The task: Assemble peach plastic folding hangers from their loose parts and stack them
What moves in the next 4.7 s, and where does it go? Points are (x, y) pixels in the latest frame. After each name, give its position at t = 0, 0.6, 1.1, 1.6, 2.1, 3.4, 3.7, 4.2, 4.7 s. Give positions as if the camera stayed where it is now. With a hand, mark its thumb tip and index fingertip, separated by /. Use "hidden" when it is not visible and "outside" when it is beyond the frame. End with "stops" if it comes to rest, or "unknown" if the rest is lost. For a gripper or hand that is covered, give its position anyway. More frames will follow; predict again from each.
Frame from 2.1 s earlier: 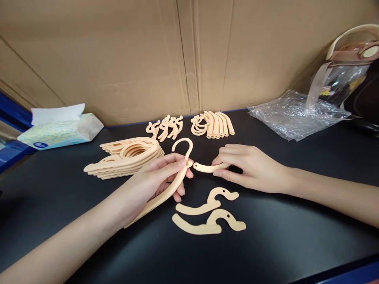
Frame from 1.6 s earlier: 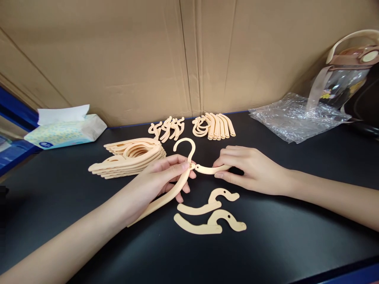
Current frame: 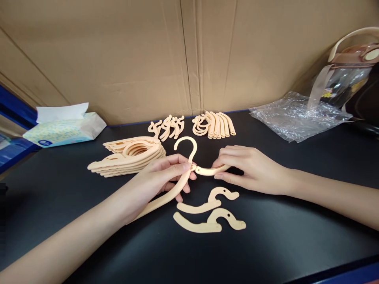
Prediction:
left hand: (194, 164)/(194, 174) (197, 164)/(202, 163) (198, 165)/(204, 164) (197, 166)/(202, 164) (197, 168)/(202, 169) (200, 169)/(204, 172) (200, 170)/(204, 173) (201, 170)/(203, 176) (202, 171)/(203, 176)

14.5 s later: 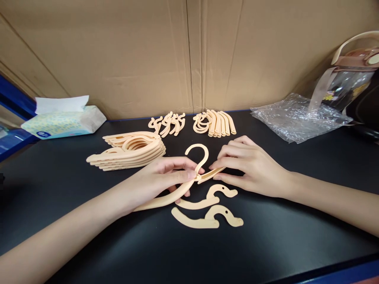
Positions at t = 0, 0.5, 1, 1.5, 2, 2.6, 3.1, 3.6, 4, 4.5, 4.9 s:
left hand: (202, 174)/(206, 179) (203, 174)/(203, 180) (203, 174)/(203, 180) (203, 174)/(204, 179) (203, 174)/(204, 179) (202, 175)/(203, 181) (201, 176)/(204, 179) (198, 175)/(200, 176) (198, 173)/(199, 176) (199, 173)/(196, 175) (199, 175)/(196, 179)

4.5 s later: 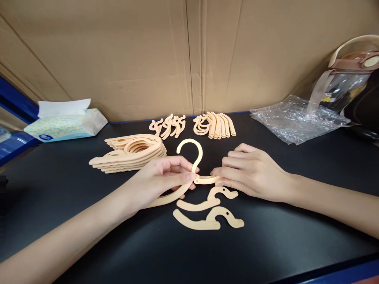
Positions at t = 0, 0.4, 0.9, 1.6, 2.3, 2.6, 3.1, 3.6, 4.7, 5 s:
peach hanger hook with attached arm: (187, 185) (187, 185) (188, 185) (187, 184) (186, 185) (186, 185) (187, 184) (187, 184) (191, 181) (216, 175)
peach grooved hanger arm: (211, 179) (211, 182) (211, 182) (211, 183) (210, 184) (210, 183) (213, 182) (213, 182) (214, 156) (215, 134)
left hand: (200, 175)/(197, 177) (200, 177)/(197, 181) (200, 176)/(198, 178) (199, 174)/(198, 178) (199, 175)/(199, 178) (198, 174)/(200, 177) (197, 175)/(200, 179) (197, 175)/(200, 178) (201, 186)/(202, 176) (201, 188)/(209, 172)
right hand: (217, 181)/(216, 176) (217, 185)/(214, 177) (217, 186)/(214, 177) (217, 186)/(213, 179) (218, 187)/(214, 181) (217, 187)/(216, 182) (216, 186)/(217, 180) (217, 185)/(216, 184) (217, 180)/(204, 166) (222, 156)/(223, 158)

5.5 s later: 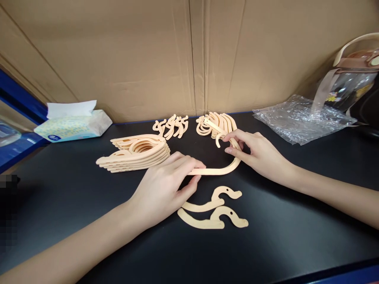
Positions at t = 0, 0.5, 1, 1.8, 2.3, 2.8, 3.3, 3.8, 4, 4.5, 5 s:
peach hanger hook with attached arm: (230, 167) (232, 168) (234, 174) (234, 174) (232, 174) (232, 174) (232, 174) (232, 176) (232, 175) (231, 170) (230, 175)
peach grooved hanger arm: (220, 130) (216, 137) (215, 153) (217, 153) (216, 153) (217, 154) (217, 154) (217, 153) (217, 152) (220, 145) (226, 142)
peach notched hanger end piece: (213, 201) (213, 201) (213, 201) (209, 201) (207, 189) (186, 172) (187, 175) (188, 175) (188, 177) (192, 177) (193, 185)
left hand: (196, 175)/(202, 172) (197, 176)/(210, 172) (204, 182)/(211, 178) (216, 208)/(218, 200) (200, 190)/(216, 186) (193, 168)/(195, 167) (198, 173)/(191, 176) (196, 175)/(189, 184) (196, 175)/(189, 186) (200, 177)/(189, 188) (204, 183)/(190, 189)
right hand: (227, 149)/(223, 144) (234, 149)/(223, 150) (233, 154)/(228, 159) (230, 153)/(226, 156) (227, 158)/(223, 161) (227, 159)/(221, 163) (226, 162)/(220, 166) (219, 184)/(218, 179) (221, 181)/(220, 181) (222, 177)/(220, 176) (223, 183)/(220, 181)

